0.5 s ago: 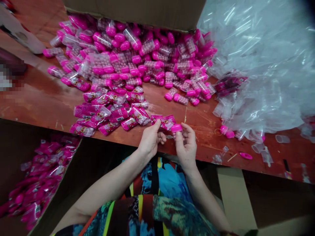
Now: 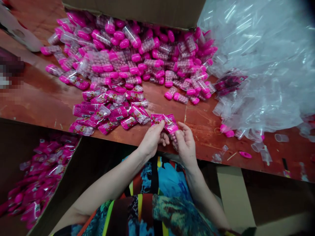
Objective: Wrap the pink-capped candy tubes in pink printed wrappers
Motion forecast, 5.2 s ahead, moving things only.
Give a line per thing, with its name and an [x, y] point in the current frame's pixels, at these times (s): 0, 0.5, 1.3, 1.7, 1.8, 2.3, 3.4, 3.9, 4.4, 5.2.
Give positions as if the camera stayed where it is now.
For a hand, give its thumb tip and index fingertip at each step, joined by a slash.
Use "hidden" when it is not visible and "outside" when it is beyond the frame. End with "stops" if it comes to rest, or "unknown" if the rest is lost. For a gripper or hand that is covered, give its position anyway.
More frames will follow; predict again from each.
pink-capped candy tube: [174, 134] [171, 130] [166, 129] [166, 129] [165, 128] [160, 127] [125, 96] stops
pink printed wrapper: [168, 121] [162, 116] [158, 118] [159, 119] [160, 122] [159, 125] [125, 96] stops
pink-capped candy tube: [181, 98] [181, 98] [181, 98] [181, 98] [181, 98] [181, 98] [181, 98] [181, 98] [179, 108] [175, 124]
left hand: [167, 119]/[170, 132] [170, 122]/[170, 136] [170, 122]/[166, 132] [170, 126]/[167, 136] [170, 129]/[167, 141] [167, 135]/[163, 148] [173, 122]/[167, 132] [166, 111]/[161, 123] [160, 109]/[159, 117] [166, 117]/[161, 126]
right hand: [176, 131]/[176, 125] [175, 133]/[174, 125] [170, 133]/[171, 124] [169, 132]/[170, 124] [170, 131]/[170, 124] [166, 131]/[161, 129] [171, 118]/[171, 114] [176, 107]/[175, 103] [182, 109]/[178, 109] [175, 121]/[175, 122]

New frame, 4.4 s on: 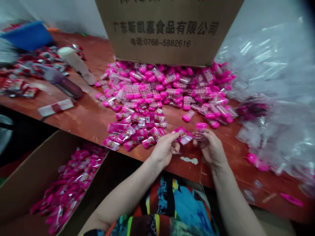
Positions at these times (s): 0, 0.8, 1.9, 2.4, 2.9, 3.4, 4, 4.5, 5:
pink-capped candy tube: [200, 132] [197, 149] [190, 154] [185, 146] hidden hidden hidden hidden hidden
pink printed wrapper: [184, 136] [182, 143] [184, 143] [183, 144] hidden hidden hidden hidden hidden
stack of pink printed wrappers: [190, 143] [190, 143] [190, 143] [190, 143] [190, 143] [176, 142] [177, 142] [179, 146] [178, 146]
left hand: [181, 133]/[180, 140] [187, 141]/[182, 149] [194, 149]/[188, 157] [194, 150]/[188, 163] [155, 125]/[168, 130] [180, 144]/[178, 154] [182, 144]/[181, 146] [189, 138]/[182, 138] [187, 134]/[181, 141]
right hand: [203, 133]/[199, 132] [196, 145]/[196, 146] [186, 157]/[189, 143] [193, 152]/[190, 142] [189, 145]/[186, 139] [183, 139]/[183, 143] [181, 139]/[181, 142] [191, 135]/[193, 137] [191, 133]/[194, 128]

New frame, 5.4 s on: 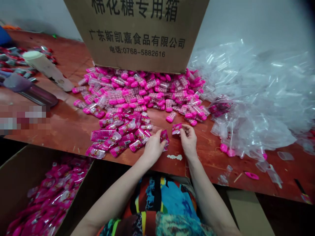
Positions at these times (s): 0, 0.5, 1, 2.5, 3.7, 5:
pink-capped candy tube: [171, 117] [171, 117] [171, 118] [171, 142] [168, 145] [170, 146]
pink printed wrapper: [177, 129] [165, 128] [159, 127] [162, 133] [160, 134] [164, 134]
stack of pink printed wrappers: [164, 138] [156, 136] stops
left hand: [166, 141]/[165, 134] [167, 128]/[163, 140] [163, 128]/[158, 135] [164, 130]/[162, 140] [170, 136]/[168, 146] [171, 140]/[170, 147]
right hand: [181, 129]/[181, 126] [173, 130]/[172, 127] [171, 122]/[169, 120] [172, 141]/[173, 132] [171, 146]/[171, 135] [171, 149]/[173, 138]

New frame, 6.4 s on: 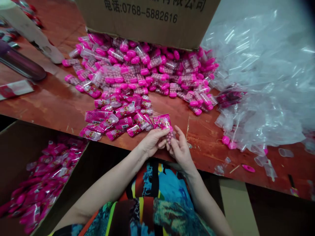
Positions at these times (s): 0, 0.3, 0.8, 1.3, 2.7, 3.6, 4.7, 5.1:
pink-capped candy tube: [170, 134] [169, 134] [169, 135] [167, 133] [136, 104] [136, 104] hidden hidden
pink printed wrapper: [164, 122] [164, 121] [162, 123] [162, 125] [136, 104] [136, 104] hidden hidden
pink-capped candy tube: hidden hidden hidden hidden hidden hidden [172, 107] [179, 109]
pink printed wrapper: hidden hidden hidden hidden hidden [166, 128] [167, 125] [157, 117]
left hand: [171, 127]/[171, 135] [169, 124]/[166, 133] [169, 125]/[169, 136] [169, 128]/[166, 138] [121, 105]/[126, 112] [170, 123]/[165, 132] [166, 121]/[163, 129] [159, 114]/[155, 122]
right hand: [172, 138]/[174, 126] [172, 138]/[175, 125] [170, 139]/[174, 127] [166, 142]/[171, 127] [167, 127]/[168, 129] [171, 125]/[173, 120] [169, 111]/[168, 106] [180, 108]/[177, 108]

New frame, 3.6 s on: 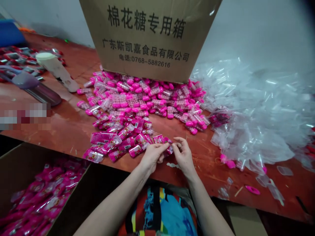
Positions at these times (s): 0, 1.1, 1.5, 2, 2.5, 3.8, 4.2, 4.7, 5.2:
stack of pink printed wrappers: [159, 140] [159, 140] [159, 140] [159, 140] hidden [161, 145] [160, 146] [161, 148] [164, 141]
pink-capped candy tube: hidden [171, 127] [178, 129] [169, 144] [169, 146] hidden hidden hidden hidden
pink printed wrapper: [167, 147] [168, 144] [159, 137] [161, 137] [162, 135] hidden hidden hidden hidden
pink-capped candy tube: hidden hidden hidden hidden hidden hidden hidden [164, 133] [179, 140]
pink-capped candy tube: hidden hidden hidden hidden hidden [160, 112] [161, 122] [157, 127] [157, 127]
left hand: [171, 143]/[166, 151] [167, 141]/[164, 149] [161, 134]/[157, 142] [162, 134]/[158, 141] [170, 141]/[167, 147] [156, 154]/[162, 145] [161, 152]/[164, 150] [160, 149]/[163, 142] [165, 151]/[165, 143]
right hand: [172, 144]/[173, 140] [169, 130]/[168, 126] [178, 129]/[176, 128] [170, 143]/[168, 140] [166, 151]/[170, 137] [165, 114]/[160, 109] [168, 128]/[167, 123] [166, 134]/[160, 128] [168, 141]/[172, 138]

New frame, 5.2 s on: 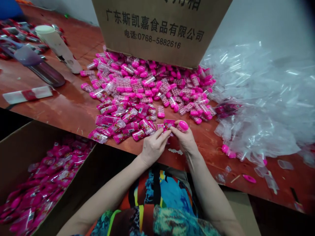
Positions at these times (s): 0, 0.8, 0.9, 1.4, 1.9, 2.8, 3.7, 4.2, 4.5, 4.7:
stack of pink printed wrappers: [167, 127] [165, 136] [166, 138] [166, 138] [166, 138] hidden [166, 133] [165, 130] [164, 132] [164, 133]
pink-capped candy tube: [182, 127] [177, 133] [183, 133] [180, 131] [181, 134] [171, 138] [145, 121] hidden hidden hidden
pink printed wrapper: hidden [168, 129] [166, 128] [166, 127] [167, 130] [165, 128] [145, 121] hidden hidden hidden
left hand: [168, 137]/[168, 129] [168, 130]/[161, 139] [167, 128]/[162, 137] [170, 126]/[164, 135] [166, 123]/[160, 130] [172, 128]/[167, 140] [146, 118]/[153, 127] [174, 131]/[171, 134] [173, 130]/[165, 135] [171, 127]/[167, 132]
right hand: [171, 127]/[175, 125] [177, 131]/[175, 125] [180, 130]/[180, 124] [171, 129]/[172, 126] [176, 130]/[176, 130] [169, 139]/[170, 128] [175, 132]/[171, 127] [175, 131]/[174, 132] [172, 129]/[174, 125] [169, 127]/[173, 122]

